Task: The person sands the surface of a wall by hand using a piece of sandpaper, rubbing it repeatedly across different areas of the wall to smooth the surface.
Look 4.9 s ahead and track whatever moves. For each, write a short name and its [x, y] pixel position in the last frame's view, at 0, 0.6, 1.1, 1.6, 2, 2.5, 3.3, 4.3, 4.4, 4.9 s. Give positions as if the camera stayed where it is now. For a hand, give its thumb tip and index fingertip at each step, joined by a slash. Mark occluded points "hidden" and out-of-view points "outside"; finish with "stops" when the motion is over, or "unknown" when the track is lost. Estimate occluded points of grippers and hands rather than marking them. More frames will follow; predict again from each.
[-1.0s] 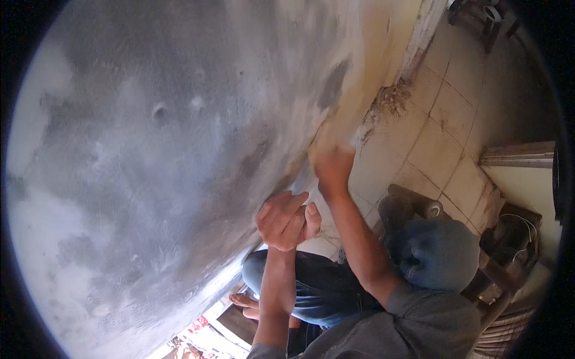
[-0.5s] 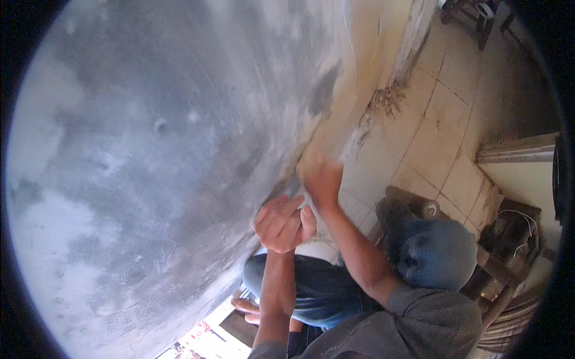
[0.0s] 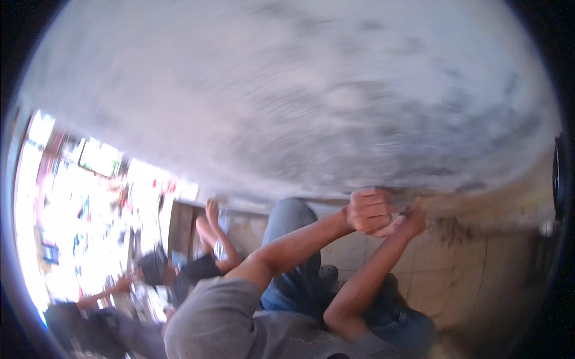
folded beige sandpaper: [420, 202] [425, 206] [426, 190] [427, 197] [429, 198] [425, 201] [416, 209] [447, 218] [445, 220] [460, 202]
left hand: [393, 214]/[381, 217] [371, 178]/[333, 155] [367, 179]/[334, 146] [364, 182]/[353, 155] [371, 184]/[367, 159] [373, 209]/[378, 183] [356, 187]/[361, 170] [356, 183]/[343, 163] [360, 183]/[347, 163] [340, 197]/[323, 172]
right hand: [420, 200]/[416, 200] [426, 200]/[420, 198] [409, 200]/[404, 199] [418, 209]/[420, 207] [410, 198]/[420, 196] [429, 199]/[442, 192] [413, 210]/[410, 213] [449, 216]/[437, 222] [443, 218]/[436, 219] [459, 204]/[446, 204]

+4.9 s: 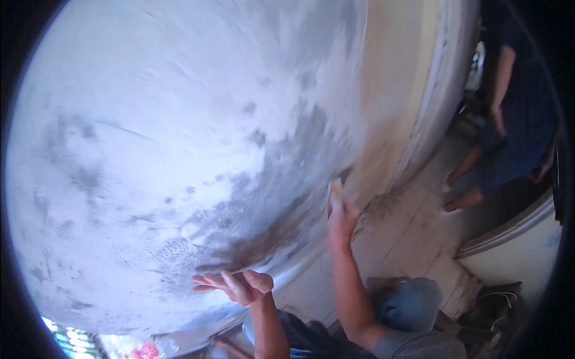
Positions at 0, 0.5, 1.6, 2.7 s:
folded beige sandpaper: [335, 192] [317, 200] [318, 194] [312, 200]
left hand: [243, 272]/[216, 266] [234, 272]/[211, 258] [241, 267]/[230, 252] [240, 275]/[236, 259]
right hand: [335, 195]/[327, 204] [313, 201]/[307, 208] [319, 188]/[316, 204] [312, 193]/[308, 211]

